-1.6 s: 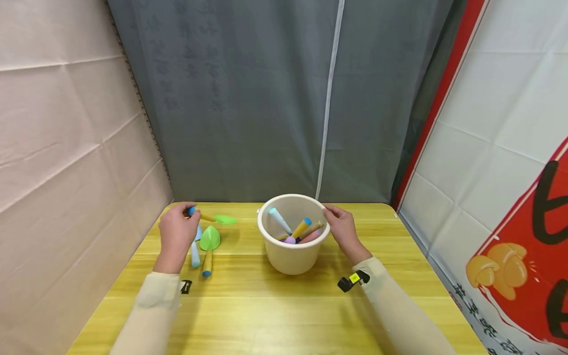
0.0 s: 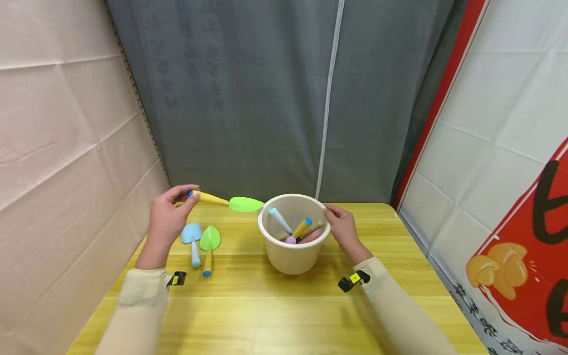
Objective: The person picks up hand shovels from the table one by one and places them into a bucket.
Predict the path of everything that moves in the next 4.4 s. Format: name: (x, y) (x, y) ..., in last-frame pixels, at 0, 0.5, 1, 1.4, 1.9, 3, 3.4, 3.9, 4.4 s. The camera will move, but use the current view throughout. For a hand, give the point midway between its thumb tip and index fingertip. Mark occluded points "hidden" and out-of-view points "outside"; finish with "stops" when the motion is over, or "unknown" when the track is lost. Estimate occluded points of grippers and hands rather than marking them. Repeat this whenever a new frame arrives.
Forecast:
green shovel with yellow handle: (227, 202) (237, 205) (244, 210) (253, 213) (265, 218) (269, 226) (271, 224) (276, 229) (279, 232)
left hand: (195, 191) (206, 191) (220, 191) (235, 192) (258, 199) (268, 211) (274, 219) (282, 230) (285, 235)

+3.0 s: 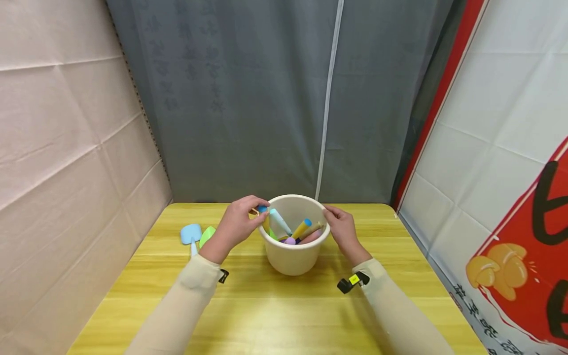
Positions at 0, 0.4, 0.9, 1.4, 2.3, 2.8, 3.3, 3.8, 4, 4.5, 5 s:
green shovel with yellow handle: (268, 227) (271, 225) (276, 230) (278, 233) stops
green leaf-shaped shovel with yellow handle: (206, 242) (206, 242) (206, 242) (206, 242) (206, 242) (206, 242) (206, 242) (206, 242) (212, 251) (212, 250) (210, 239)
left hand: (267, 212) (273, 220) (282, 230) (284, 236) (271, 228) (242, 229) (216, 252) (208, 263) (207, 266) (204, 261) (196, 241)

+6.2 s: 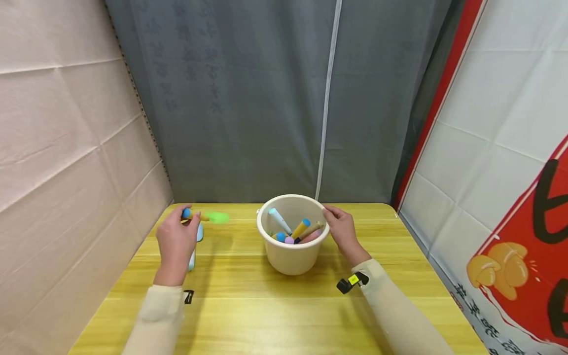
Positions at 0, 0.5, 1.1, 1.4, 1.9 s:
green leaf-shaped shovel with yellow handle: (206, 217) (210, 209) (218, 198) (223, 195) (239, 195)
left hand: (192, 210) (192, 201) (196, 190) (199, 187) (216, 185)

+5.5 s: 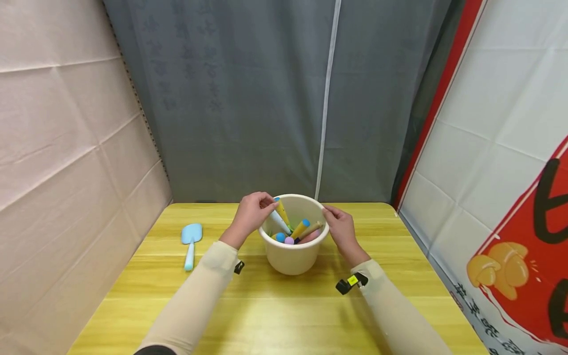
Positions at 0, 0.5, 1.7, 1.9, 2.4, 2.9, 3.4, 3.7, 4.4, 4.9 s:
light blue square shovel: (191, 246) (191, 246) (191, 246) (191, 246) (191, 246) (191, 245) (190, 241) (188, 238) (185, 235) (187, 232)
left hand: (276, 206) (266, 204) (187, 245) (184, 250) (185, 261) (186, 267) (180, 260) (174, 250) (169, 236) (171, 231)

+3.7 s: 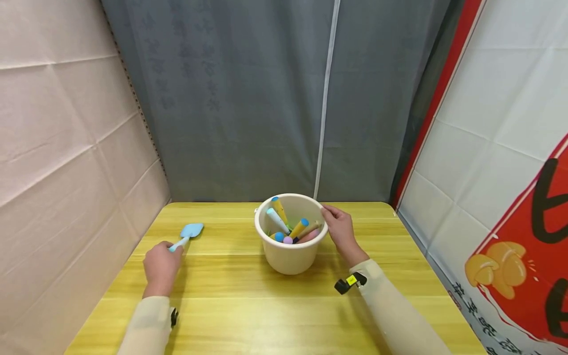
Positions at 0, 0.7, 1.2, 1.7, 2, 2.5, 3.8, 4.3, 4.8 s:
light blue square shovel: (186, 238) (184, 235) (186, 232) (191, 226) (193, 221) (196, 214) (234, 201) (251, 199) (263, 202)
left hand: (173, 250) (167, 235) (169, 230) (170, 224) (169, 220) (170, 214) (207, 199) (223, 195) (238, 196)

